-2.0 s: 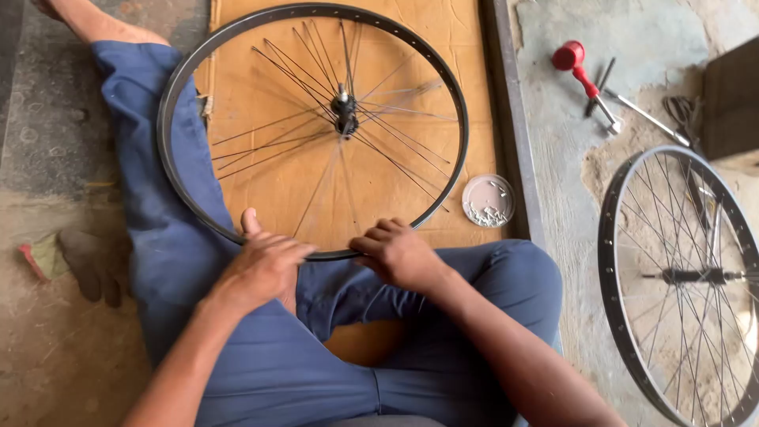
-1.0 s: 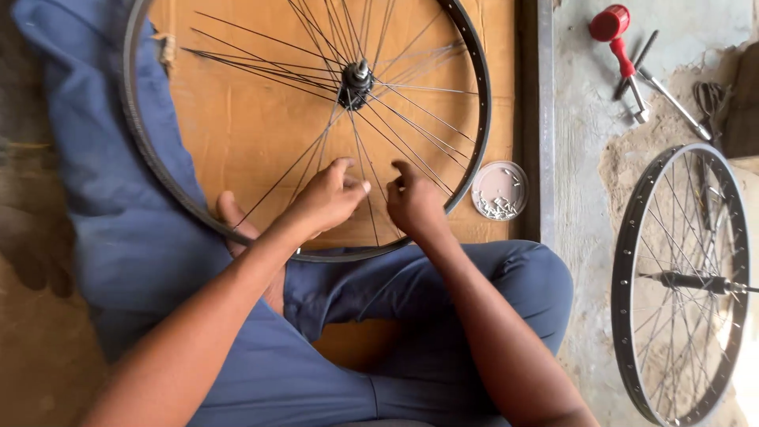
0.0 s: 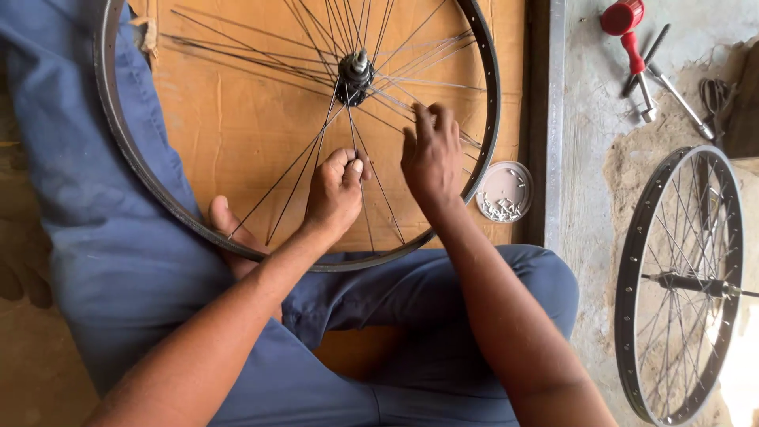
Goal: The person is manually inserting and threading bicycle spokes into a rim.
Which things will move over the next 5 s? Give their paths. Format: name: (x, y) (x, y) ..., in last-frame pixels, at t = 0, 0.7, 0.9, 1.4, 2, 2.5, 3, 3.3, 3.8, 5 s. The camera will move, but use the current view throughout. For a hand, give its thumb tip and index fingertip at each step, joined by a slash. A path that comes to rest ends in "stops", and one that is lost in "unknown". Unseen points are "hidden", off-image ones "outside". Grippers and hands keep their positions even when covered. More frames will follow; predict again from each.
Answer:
partly laced black bicycle wheel with loose spokes: (302, 85) (318, 72) (326, 71) (321, 62) (325, 61) (321, 64) (318, 68) (299, 51) (313, 46) (332, 27)
left hand: (360, 161)/(368, 166) (359, 144)/(366, 144) (364, 149)/(370, 148) (381, 144)/(390, 143) (408, 176)/(419, 161) (414, 187)/(423, 163) (413, 185)/(419, 183) (417, 184)/(422, 190) (423, 194)/(421, 205) (441, 199)/(430, 211)
right hand: (408, 130)/(418, 102) (423, 88)/(425, 79) (415, 118)/(418, 114) (469, 220)/(452, 213) (530, 195)/(536, 189) (520, 195)/(517, 191) (510, 185)/(521, 188) (523, 175)/(526, 169) (437, 242)/(443, 232) (449, 219)/(449, 213)

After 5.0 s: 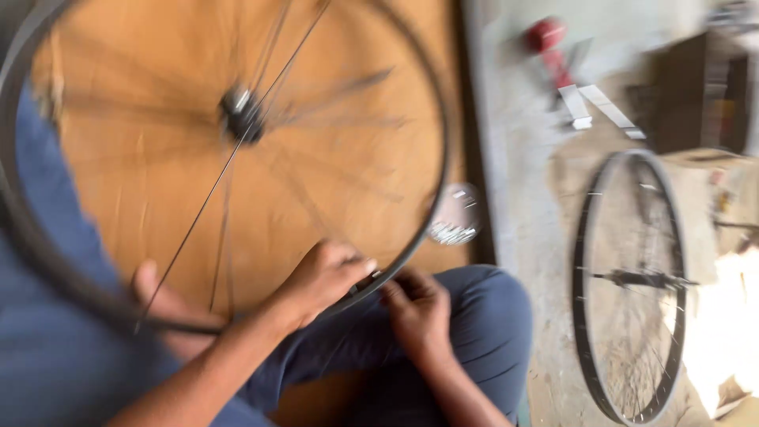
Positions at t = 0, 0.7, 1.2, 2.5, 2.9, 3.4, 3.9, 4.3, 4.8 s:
partly laced black bicycle wheel with loose spokes: (225, 136) (293, 160) (264, 160) (265, 165) (267, 158) stops
left hand: (370, 266)/(364, 279) (375, 270)/(368, 288) (342, 275)/(337, 284) (363, 282)/(357, 281) (370, 278)/(363, 279) (374, 277)/(365, 275) (376, 274)/(369, 270) stops
right hand: (383, 282)/(382, 276) (406, 298)/(406, 294) (454, 292)/(451, 291) (446, 253)/(447, 251) (447, 244)/(451, 246) (448, 233)/(457, 246) (426, 311)/(422, 303) (415, 299)/(412, 295) (400, 310)/(403, 308)

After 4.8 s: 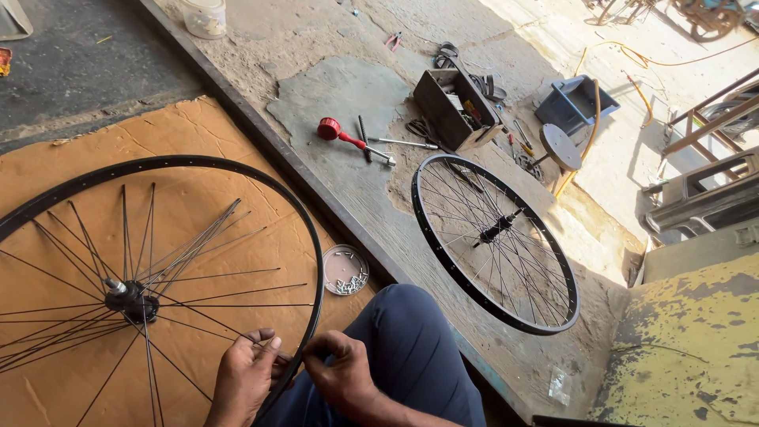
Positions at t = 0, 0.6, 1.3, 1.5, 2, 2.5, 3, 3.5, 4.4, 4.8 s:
partly laced black bicycle wheel with loose spokes: (130, 306) (136, 300) (138, 302) (126, 300) (140, 298) (137, 300) (135, 295) (157, 300) (133, 297) (136, 296)
small silver spoke nipple: hidden hidden (307, 332) (297, 320) (270, 334) hidden hidden hidden hidden hidden
left hand: (278, 339)/(276, 335) (276, 339)/(274, 335) (260, 336)/(262, 336) (244, 325)/(248, 328) (224, 317)/(232, 328) (238, 318)/(239, 318) (246, 321)/(243, 319) (237, 354)/(233, 339) (238, 344)/(229, 340) (245, 348)/(244, 349)
right hand: (306, 356)/(307, 353) (307, 363)/(308, 361) (313, 341)/(314, 339) (305, 322)/(305, 321) (276, 336)/(276, 320) (265, 342)/(265, 328) (268, 343)/(270, 332) (293, 352)/(308, 332) (271, 360)/(267, 359) (278, 355)/(275, 359)

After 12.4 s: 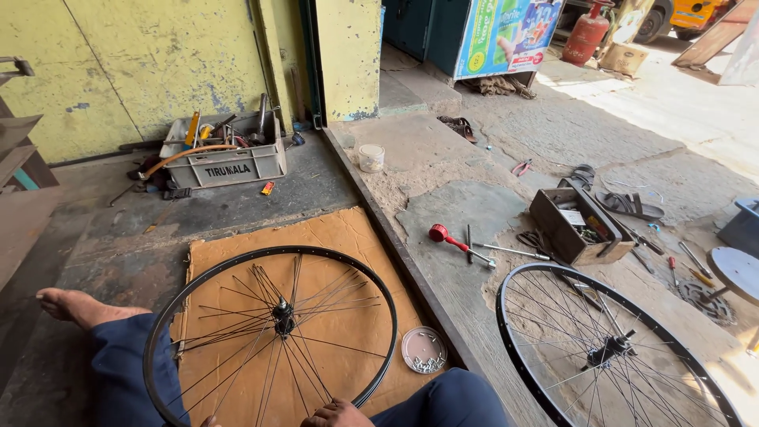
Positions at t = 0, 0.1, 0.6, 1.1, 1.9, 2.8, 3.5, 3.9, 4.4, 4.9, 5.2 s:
partly laced black bicycle wheel with loose spokes: (273, 338) (271, 339) (273, 341) (257, 360) (250, 356) (256, 350) (251, 336) (253, 329) (251, 331) (248, 318) (246, 316)
right hand: (316, 425)/(307, 421) (316, 424)/(309, 420) outside/(307, 424) outside outside outside (302, 318)/(300, 294) (301, 318)/(310, 319) (317, 315)/(319, 315) (395, 305)/(396, 300) (386, 318)/(391, 313)

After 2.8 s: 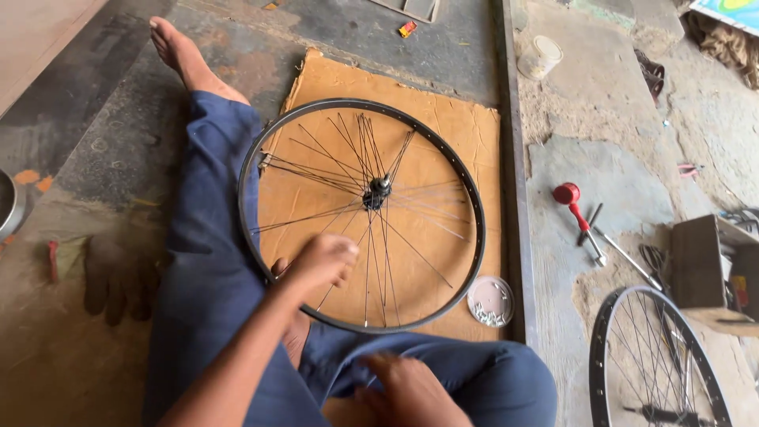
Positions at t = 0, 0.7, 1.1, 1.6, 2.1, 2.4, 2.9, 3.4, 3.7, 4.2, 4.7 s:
partly laced black bicycle wheel with loose spokes: (362, 213) (356, 193) (360, 186) (358, 187) (359, 171) (360, 170) (350, 174) (350, 172) (346, 176) (347, 171) (352, 161)
left hand: (351, 253)/(353, 253) (381, 252)/(388, 255) (389, 247)/(396, 248) (399, 241)/(410, 244) (419, 241)/(426, 246) (425, 237)/(431, 242) (427, 236)/(432, 241) (443, 257)/(446, 265) (446, 254)/(444, 266) (446, 250)/(446, 263) (442, 248)/(446, 258)
right hand: (365, 392)/(363, 358) (406, 206)/(417, 182) (409, 208)/(414, 213) (424, 215)/(424, 215) (499, 255)/(500, 250) (479, 260)/(484, 257) (478, 263)/(480, 260) (486, 260)/(488, 257) (465, 276)/(466, 269) (457, 266)/(468, 260) (452, 263)/(461, 258)

